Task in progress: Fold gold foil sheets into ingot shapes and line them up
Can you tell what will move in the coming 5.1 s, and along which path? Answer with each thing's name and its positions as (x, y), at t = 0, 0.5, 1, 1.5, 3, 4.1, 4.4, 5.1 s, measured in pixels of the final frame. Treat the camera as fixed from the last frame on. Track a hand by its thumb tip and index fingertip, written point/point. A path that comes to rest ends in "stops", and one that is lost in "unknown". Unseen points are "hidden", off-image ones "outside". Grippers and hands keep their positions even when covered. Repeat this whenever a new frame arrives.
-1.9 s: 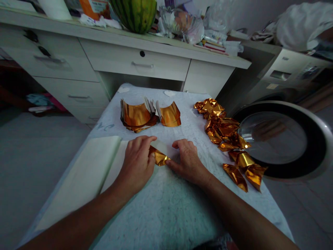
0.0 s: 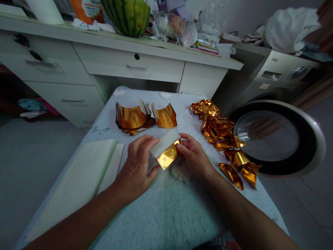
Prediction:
white-backed gold foil sheet: (166, 150) (165, 157) (166, 160) (162, 157) (161, 156) (162, 161) (162, 160) (165, 155)
left hand: (153, 164)/(159, 141) (162, 172)/(164, 176) (163, 171)/(164, 173) (158, 171)/(159, 172) (156, 166)/(154, 171) (155, 167)/(163, 162) (154, 168)/(164, 162) (161, 164)/(164, 163)
right hand: (176, 145)/(176, 136) (173, 154)/(171, 143) (174, 161)/(167, 162) (167, 168)/(166, 169) (165, 163)/(168, 165) (163, 164)/(164, 154) (170, 165)/(164, 152) (178, 149)/(177, 145)

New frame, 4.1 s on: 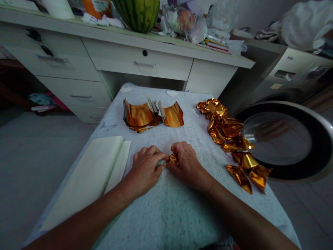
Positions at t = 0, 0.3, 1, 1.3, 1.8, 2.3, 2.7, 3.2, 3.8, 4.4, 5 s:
white-backed gold foil sheet: (169, 159) (169, 159) (172, 154) (172, 153) (171, 150) (170, 146) (169, 147) (170, 146) (166, 149) (164, 152) (162, 154)
left hand: (161, 165)/(169, 161) (160, 166)/(169, 160) (167, 163)/(170, 162) (166, 163)/(170, 162) (165, 160)/(163, 138) (159, 145)/(151, 140) (157, 143)/(156, 140) (160, 146)/(162, 140) (161, 151)/(162, 135) (159, 155)/(170, 143) (158, 161)/(160, 166)
right hand: (169, 162)/(171, 153) (176, 163)/(171, 150) (185, 148)/(183, 145) (180, 149)/(179, 145) (179, 150)/(178, 143) (179, 152)/(180, 151) (175, 156)/(178, 148) (173, 159)/(174, 148) (181, 165)/(176, 139) (172, 168)/(167, 169) (167, 162)/(168, 162)

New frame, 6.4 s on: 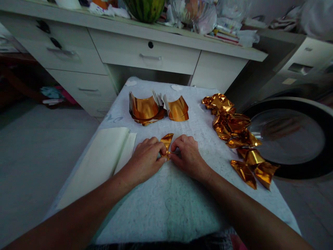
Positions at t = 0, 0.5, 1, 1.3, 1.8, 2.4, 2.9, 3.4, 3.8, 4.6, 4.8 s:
left hand: (166, 157)/(165, 156) (166, 157)/(165, 156) (165, 158)/(165, 157) (164, 158)/(166, 157) (162, 156)/(166, 155) (159, 149)/(165, 151) (161, 152)/(168, 153) (160, 152)/(166, 154) (160, 151)/(165, 153) (168, 157)/(170, 151) (168, 161)/(170, 153)
right hand: (170, 154)/(171, 152) (168, 155)/(171, 151) (174, 154)/(176, 143) (177, 152)/(176, 132) (178, 144)/(170, 139) (180, 147)/(177, 145) (180, 148)/(176, 151) (171, 167)/(174, 152) (172, 164)/(173, 152) (174, 161)/(173, 152) (174, 164)/(173, 152)

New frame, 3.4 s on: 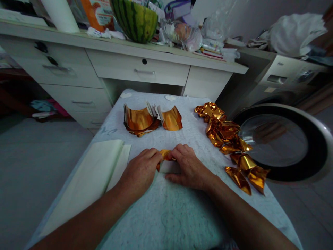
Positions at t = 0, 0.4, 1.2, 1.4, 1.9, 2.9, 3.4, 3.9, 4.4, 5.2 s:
left hand: (155, 163)/(161, 165) (155, 162)/(160, 164) (164, 168)/(166, 162) (163, 172)/(165, 163) (164, 171)/(166, 161) (165, 169)/(163, 167) (164, 166)/(162, 169) (167, 167)/(165, 169) (165, 166)/(165, 168) (166, 164)/(165, 168)
right hand: (167, 179)/(169, 162) (168, 175)/(168, 162) (169, 172)/(168, 162) (169, 175)/(168, 162) (174, 173)/(169, 163) (174, 165)/(173, 167) (172, 164)/(173, 159) (171, 164)/(172, 159) (179, 159)/(171, 161) (174, 162)/(170, 162)

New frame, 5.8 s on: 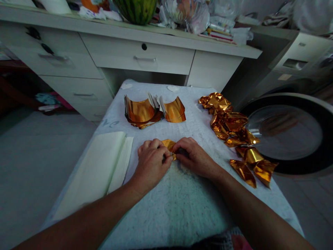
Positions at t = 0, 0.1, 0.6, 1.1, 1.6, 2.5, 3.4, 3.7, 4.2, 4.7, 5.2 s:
left hand: (169, 156)/(169, 160) (169, 157)/(169, 160) (168, 157)/(169, 160) (167, 157)/(168, 158) (167, 157)/(169, 157) (167, 158)/(171, 155) (165, 159)/(172, 155) (169, 156)/(171, 157) (168, 158)/(173, 151) (170, 157)/(169, 158) (169, 157)/(169, 161)

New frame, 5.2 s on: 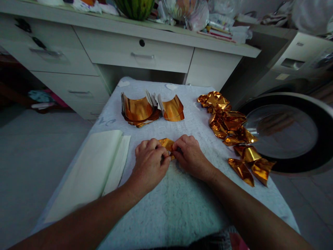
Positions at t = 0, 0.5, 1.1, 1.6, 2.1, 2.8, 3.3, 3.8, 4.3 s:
left hand: (167, 156)/(167, 160) (166, 155)/(166, 160) (166, 157)/(169, 154) (166, 157)/(169, 153) (165, 157)/(169, 153) (164, 159)/(169, 154) (153, 144)/(159, 143) (160, 152)/(163, 153) (160, 154)/(164, 157)
right hand: (174, 151)/(174, 152) (174, 152)/(174, 152) (175, 152)/(173, 153) (172, 154)/(173, 152) (179, 156)/(174, 153) (175, 157)/(173, 155) (174, 159)/(173, 156) (181, 157)/(176, 158) (178, 158)/(175, 161)

